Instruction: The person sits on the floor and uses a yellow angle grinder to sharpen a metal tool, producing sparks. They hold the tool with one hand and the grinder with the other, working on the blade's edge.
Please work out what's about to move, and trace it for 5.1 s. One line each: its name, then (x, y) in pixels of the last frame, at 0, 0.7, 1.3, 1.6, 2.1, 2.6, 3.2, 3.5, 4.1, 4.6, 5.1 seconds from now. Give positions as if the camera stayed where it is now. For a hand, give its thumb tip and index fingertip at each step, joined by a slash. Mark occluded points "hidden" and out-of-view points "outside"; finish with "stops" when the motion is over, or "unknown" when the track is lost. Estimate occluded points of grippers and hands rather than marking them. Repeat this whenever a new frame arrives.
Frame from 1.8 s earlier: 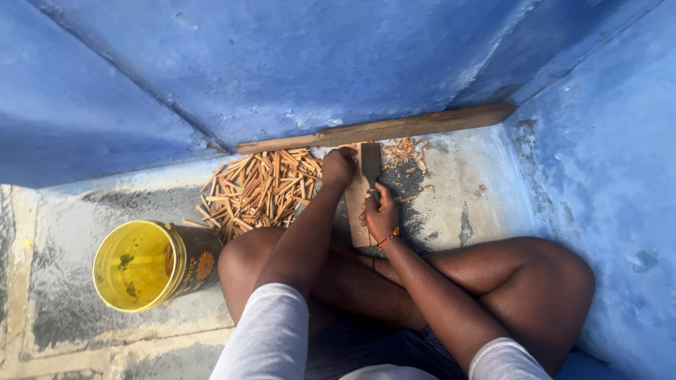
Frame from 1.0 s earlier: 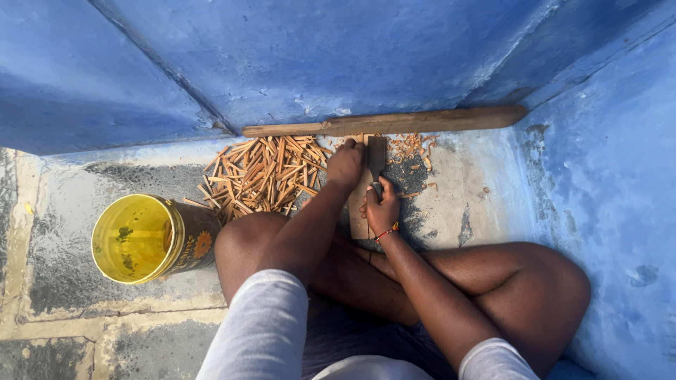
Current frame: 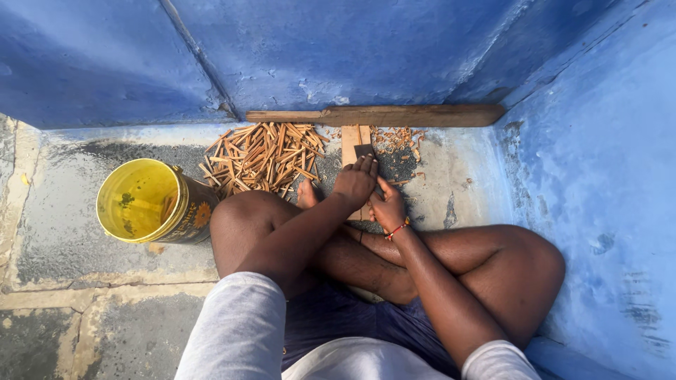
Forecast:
wide flat metal chisel: (367, 157) (363, 143) (367, 161) (366, 155) (365, 146) (386, 154) (378, 156) (372, 158) (370, 158) (367, 150) (368, 133)
left hand: (367, 183)/(373, 159) (361, 168)/(369, 144) (372, 183)/(375, 165) (369, 175)/(372, 160) (365, 166)/(370, 151) (357, 152)/(361, 147) (351, 153)/(356, 147) (355, 150)/(358, 148) (374, 196)/(377, 161) (372, 181)/(376, 150) (365, 164)/(375, 131)
right hand: (368, 194)/(373, 174) (364, 179)/(366, 165) (370, 194)/(368, 187) (372, 187)/(368, 183) (366, 180)/(369, 166) (379, 177)/(388, 163) (373, 177)/(381, 163) (367, 182)/(374, 166) (375, 194)/(377, 180) (375, 188)/(375, 174) (368, 167)/(369, 155)

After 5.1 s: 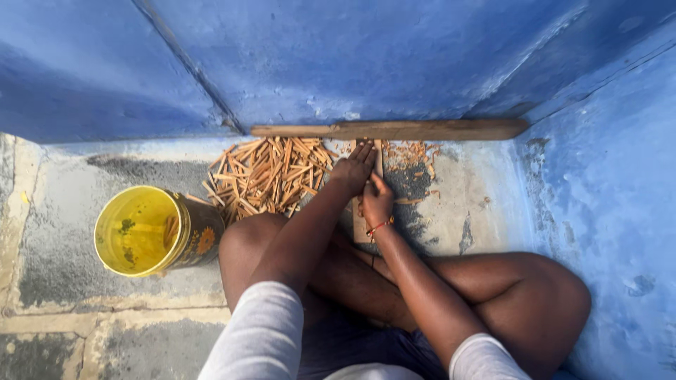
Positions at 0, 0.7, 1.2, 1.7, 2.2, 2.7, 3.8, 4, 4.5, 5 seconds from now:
wide flat metal chisel: (367, 148) (395, 182) (385, 185) (377, 177) (368, 175) (368, 167) (391, 183) (390, 184) (425, 200) (425, 215)
small tapered wooden peg: (362, 150) (363, 150) (370, 153) (371, 150) (371, 150) (371, 150) (366, 156) (361, 154) (351, 187) hidden
left hand: (363, 180)/(374, 146) (359, 165)/(360, 163) (365, 165)/(366, 164) (381, 206)/(383, 175) (374, 220)/(374, 176) (375, 203)/(375, 165) (364, 170)/(360, 155) (365, 167)/(365, 161) (340, 196)/(344, 186) (335, 219)/(339, 215)
right hand: (366, 183)/(367, 170) (394, 207)/(398, 190) (384, 206)/(388, 193) (381, 213)/(382, 202) (378, 213)/(375, 203) (377, 200)/(374, 190) (387, 205)/(393, 191) (385, 206)/(391, 193) (418, 234)/(429, 213) (424, 245)/(430, 223)

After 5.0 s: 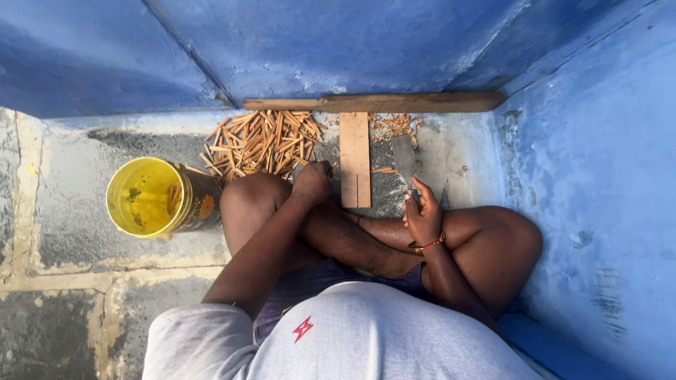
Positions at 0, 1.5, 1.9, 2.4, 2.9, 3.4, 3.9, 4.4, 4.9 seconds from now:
wide flat metal chisel: (407, 169) (407, 161) (391, 161) (375, 161) (374, 162) (372, 160) (372, 148) (367, 144) (360, 132)
small tapered wooden peg: hidden (413, 261) (417, 200) hidden hidden hidden (349, 109) stops
left hand: (325, 178)/(328, 175) (393, 221)/(403, 221) (405, 161)/(413, 162) (329, 114)/(328, 115) (342, 112)/(340, 109) (349, 127)/(352, 120) (349, 126)/(352, 124) (344, 127)/(348, 123) (362, 162)/(369, 132)
right hand: (406, 197)/(412, 177) (403, 186)/(410, 171) (400, 182)/(404, 172) (374, 181)/(378, 167) (371, 181)/(376, 169) (369, 179)/(376, 167) (369, 168)/(376, 155) (364, 164)/(370, 152) (363, 174)/(367, 155)

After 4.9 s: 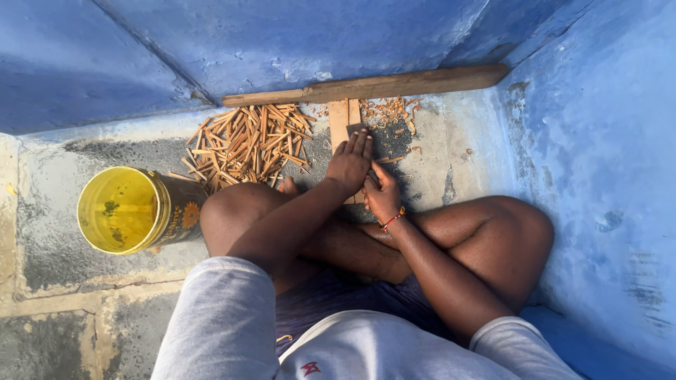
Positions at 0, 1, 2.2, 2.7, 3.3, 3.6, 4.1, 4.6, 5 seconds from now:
wide flat metal chisel: (359, 134) (353, 132) (350, 126) (350, 125) (349, 129) (352, 130) (352, 126) (353, 118) (355, 121)
left hand: (363, 166)/(369, 133) (361, 161)/(363, 132) (361, 160)/(361, 125) (356, 153)/(360, 121) (360, 151)/(359, 128) (362, 152)/(361, 127) (358, 153)/(363, 125) (353, 145)/(361, 116) (354, 147)/(362, 117)
right hand: (365, 179)/(368, 157) (362, 174)/(363, 159) (359, 167)/(361, 153) (359, 168)/(361, 153) (362, 171)/(360, 157) (363, 172)/(363, 160) (361, 170)/(362, 157) (361, 160)/(362, 147) (360, 158)/(362, 144)

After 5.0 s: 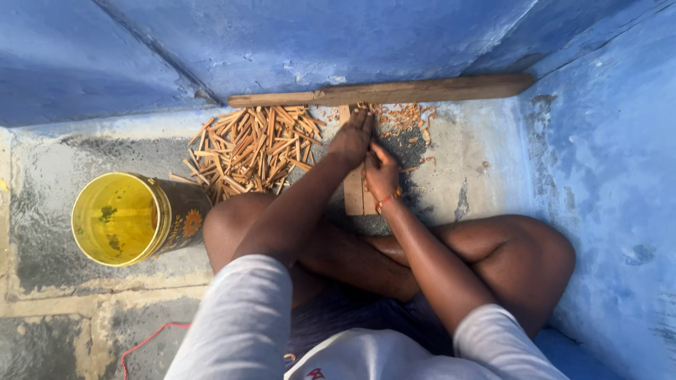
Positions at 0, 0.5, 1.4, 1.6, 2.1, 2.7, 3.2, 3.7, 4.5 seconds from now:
wide flat metal chisel: (362, 117) (385, 135) (360, 126) (363, 123) (359, 121) (365, 112) (380, 131) (378, 136) hidden
left hand: (360, 145)/(370, 114) (355, 123)/(367, 109) (362, 152)/(367, 126) (365, 150)/(370, 124) (359, 146)/(366, 118) (361, 141)/(369, 110) (354, 115)/(366, 97) (351, 122)/(350, 116) (352, 139)/(351, 131)
right hand: (366, 157)/(369, 142) (376, 161)/(387, 143) (359, 173)/(361, 158) (361, 169)/(364, 155) (359, 161)/(361, 147) (366, 155)/(369, 141) (374, 156)/(382, 141) (372, 159)/(379, 146) (346, 166)/(349, 156)

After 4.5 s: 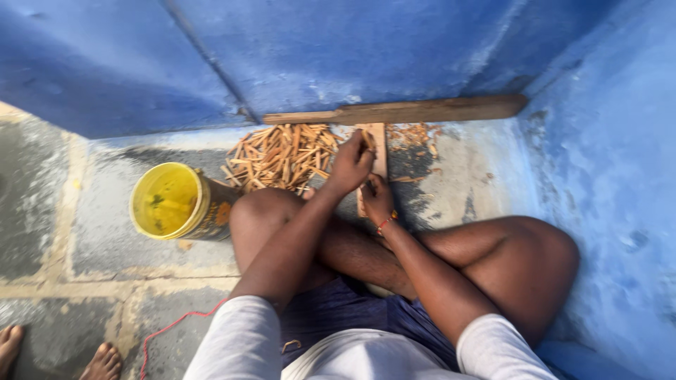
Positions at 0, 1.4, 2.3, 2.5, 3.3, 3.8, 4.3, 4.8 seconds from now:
small tapered wooden peg: (368, 140) (367, 132) (354, 146) hidden hidden hidden (363, 136) (364, 132)
left hand: (369, 152)/(368, 146) (369, 138)/(370, 124) (356, 149)/(356, 147) (354, 146)/(353, 145) (354, 153)/(351, 155) (356, 145)/(354, 146) (360, 139)/(355, 142) (362, 143)/(357, 140)
right hand: (363, 183)/(366, 174) (358, 186)/(362, 175) (376, 181)/(386, 170) (376, 184)/(386, 172) (376, 180)/(386, 169) (373, 181)/(383, 169) (368, 184)/(375, 173) (369, 181)/(377, 170)

